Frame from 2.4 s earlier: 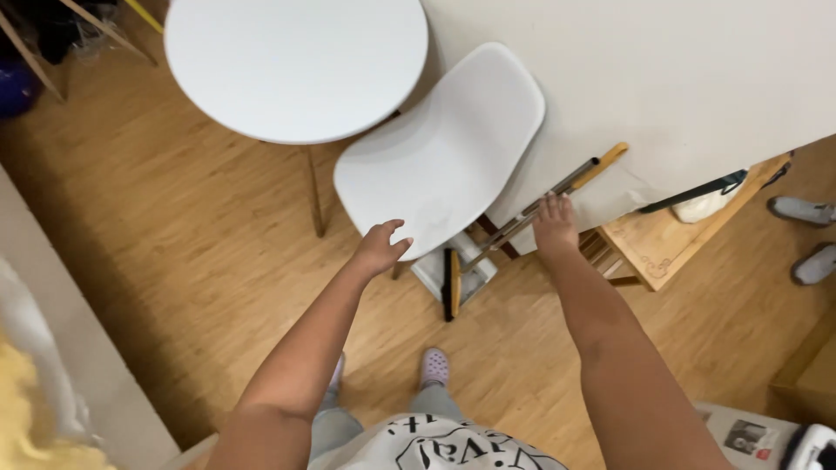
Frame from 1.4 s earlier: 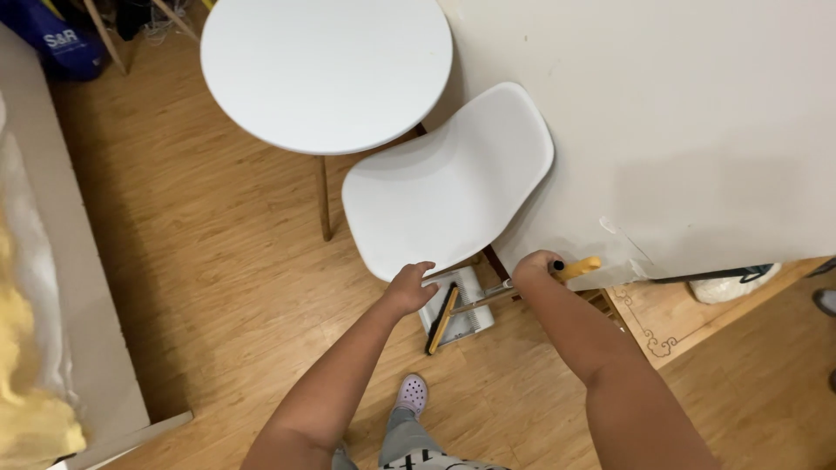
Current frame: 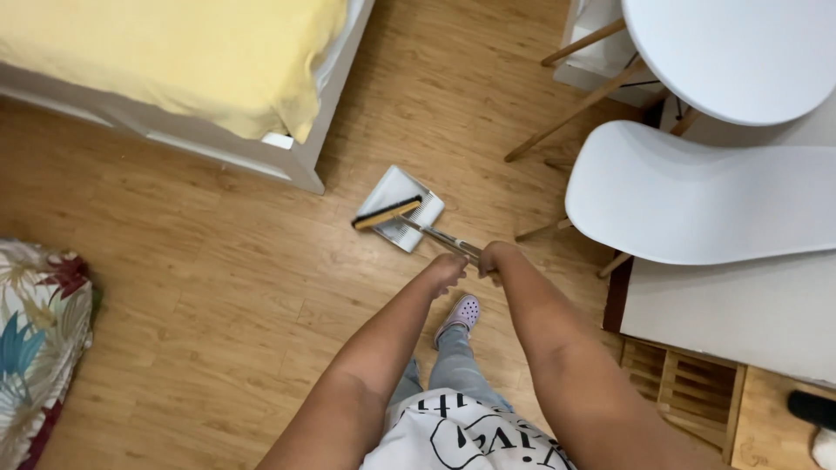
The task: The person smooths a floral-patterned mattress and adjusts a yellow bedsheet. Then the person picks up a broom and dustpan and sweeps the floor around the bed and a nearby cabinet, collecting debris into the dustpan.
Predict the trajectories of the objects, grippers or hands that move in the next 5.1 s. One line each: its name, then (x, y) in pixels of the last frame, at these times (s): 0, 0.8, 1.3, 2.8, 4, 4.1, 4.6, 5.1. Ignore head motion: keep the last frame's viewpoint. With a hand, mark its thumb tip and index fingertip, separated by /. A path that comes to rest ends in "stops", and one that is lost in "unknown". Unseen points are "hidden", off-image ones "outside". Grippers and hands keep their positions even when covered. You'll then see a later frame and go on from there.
yellow-handled broom: (438, 236) (388, 250) (400, 248) (453, 61) outside outside outside outside
white long-handled dustpan: (398, 210) (362, 231) (334, 230) (403, 92) outside outside outside outside
left hand: (467, 258)/(466, 267) (384, 268)/(410, 276) (313, 253)/(321, 257) (382, 109)/(389, 105) outside outside outside outside
right hand: (478, 277)/(488, 278) (381, 286)/(384, 298) (429, 289)/(433, 295) (474, 95)/(476, 97) outside outside outside outside

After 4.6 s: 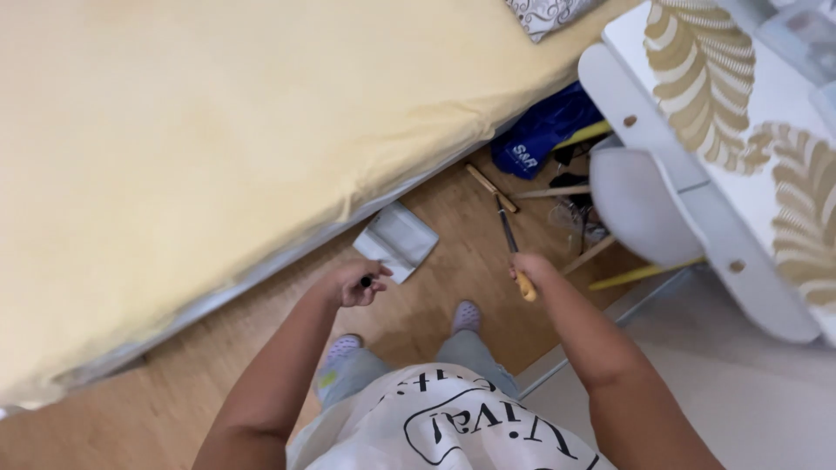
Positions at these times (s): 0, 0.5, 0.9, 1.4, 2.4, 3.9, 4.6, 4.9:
yellow-handled broom: (507, 228) (521, 193) (539, 212) (524, 209) (525, 263) (516, 226) (520, 232) (508, 199)
white long-handled dustpan: (396, 242) (456, 226) (464, 231) (478, 242) (503, 288) (450, 329) (438, 337) (401, 346)
left hand: (380, 273)/(388, 273) (437, 279)/(442, 272) (437, 265)/(445, 266) (450, 282)/(458, 290) (467, 330)/(478, 339) (414, 394)/(425, 391) (394, 412)/(408, 412) (363, 420)/(376, 420)
right hand: (510, 259)/(511, 268) (532, 223)/(531, 226) (570, 252)/(568, 234) (544, 246)/(540, 244) (575, 277)/(560, 265) (542, 252)/(537, 238) (577, 242)/(557, 231) (520, 225)/(521, 222)

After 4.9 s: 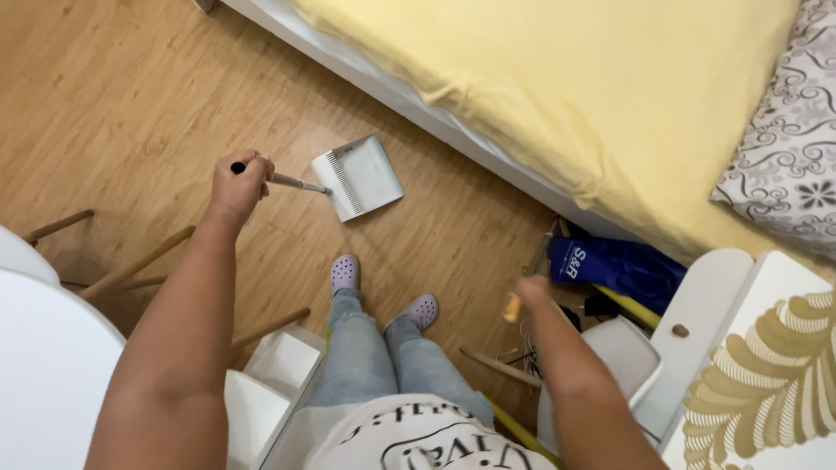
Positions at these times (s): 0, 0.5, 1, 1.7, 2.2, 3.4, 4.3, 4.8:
yellow-handled broom: (538, 256) (443, 174) (417, 167) (422, 181) (488, 194) (545, 223) (475, 183) (433, 176)
white long-handled dustpan: (357, 178) (352, 117) (347, 99) (338, 80) (336, 85) (392, 89) (382, 42) (346, 5)
left hand: (262, 160)/(268, 175) (227, 90)/(232, 105) (248, 37)/(250, 58) (254, 39)/(260, 52) (259, 33)/(257, 49) (333, 40)/(330, 54) outside/(343, 3) outside
right hand: (517, 279)/(520, 280) (406, 213)/(426, 205) (440, 238)/(438, 221) (417, 234)/(421, 230) (498, 250)/(501, 237) (542, 270)/(539, 267) (468, 237)/(468, 236) (392, 195)/(390, 198)

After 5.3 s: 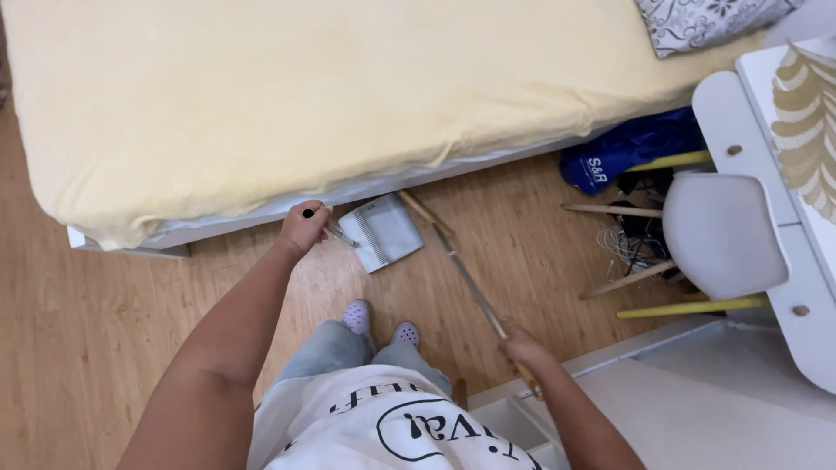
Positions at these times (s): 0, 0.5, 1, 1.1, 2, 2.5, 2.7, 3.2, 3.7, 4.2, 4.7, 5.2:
yellow-handled broom: (466, 277) (505, 279) (408, 260) (433, 255) (401, 311) (460, 348) (369, 320) (396, 350) (352, 332) (390, 345) (352, 325) (372, 308)
white long-handled dustpan: (380, 232) (366, 227) (347, 192) (351, 193) (382, 235) (366, 235) (348, 240) (321, 232) (306, 245) (285, 265) (254, 266) (226, 257)
left hand: (329, 208)/(328, 222) (324, 196)/(317, 215) (322, 173)/(309, 188) (324, 171)/(316, 184) (360, 200)/(351, 208) (348, 204)/(337, 209) (339, 208)/(331, 216) (316, 190)/(302, 197) (268, 185)/(250, 195) (246, 210)/(234, 224) (173, 224)/(167, 242) (172, 223)/(170, 239)
right hand: (498, 346)/(492, 318) (489, 309)/(490, 308) (414, 336)/(423, 315) (429, 330)/(444, 313) (377, 361)/(389, 352) (419, 366)/(420, 365) (331, 362)/(339, 356) (336, 394)/(349, 392) (305, 363)/(315, 361) (353, 411)/(369, 400) (331, 386)/(341, 371) (364, 374)/(374, 357)

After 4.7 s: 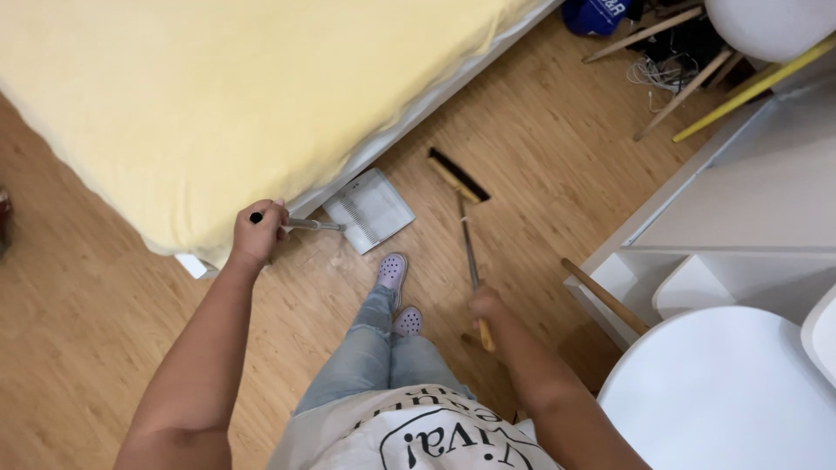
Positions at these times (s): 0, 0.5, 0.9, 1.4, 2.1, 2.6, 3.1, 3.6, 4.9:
yellow-handled broom: (466, 240) (481, 210) (429, 246) (432, 243) (339, 308) (347, 250) (279, 310) (156, 370) outside
white long-handled dustpan: (368, 210) (339, 214) (317, 226) (279, 247) (212, 333) (152, 375) (115, 397) (47, 418) outside
left hand: (281, 201)/(285, 222) (277, 204)/(283, 221) (275, 208)/(278, 226) (228, 248)/(234, 260) (144, 360)/(151, 371) (69, 429)/(80, 435) (34, 467)/outside outside outside
right hand: (477, 299)/(476, 286) (508, 269)/(505, 254) (441, 310)/(446, 302) (467, 310)/(467, 287) (380, 360)/(380, 347) (397, 296)/(397, 280) (323, 329)/(325, 328) (192, 358)/(195, 365) outside

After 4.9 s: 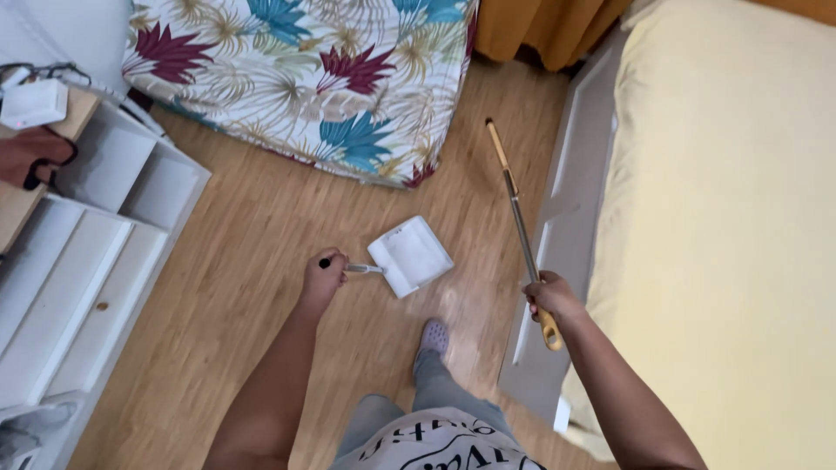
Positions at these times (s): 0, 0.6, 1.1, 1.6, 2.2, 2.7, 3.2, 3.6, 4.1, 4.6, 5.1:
yellow-handled broom: (517, 217) (527, 149) (555, 109) (579, 47) (565, 86) (519, 54) (553, 58) (563, 75) (559, 48) (541, 93) (558, 85)
white long-handled dustpan: (409, 256) (458, 164) (482, 110) (510, 84) (511, 68) (504, 65) (505, 65) (510, 66) (504, 68) (502, 64) (492, 75)
left hand: (340, 256)/(346, 263) (411, 161)/(413, 169) (439, 109)/(442, 115) (464, 105)/(468, 110) (475, 83)/(478, 91) (471, 90)/(475, 100) (475, 79)/(479, 87) (479, 75)/(482, 87) (476, 74)/(479, 86) (482, 72)/(483, 83) (469, 80)/(468, 88)
right hand: (525, 289)/(534, 275) (529, 204)/(535, 198) (568, 172)/(568, 163) (596, 87)/(594, 85) (599, 131)/(596, 121) (540, 89)/(539, 86) (611, 93)/(598, 83) (578, 117)/(578, 111) (589, 88)/(583, 80) (590, 133)/(582, 124) (564, 126)/(563, 124)

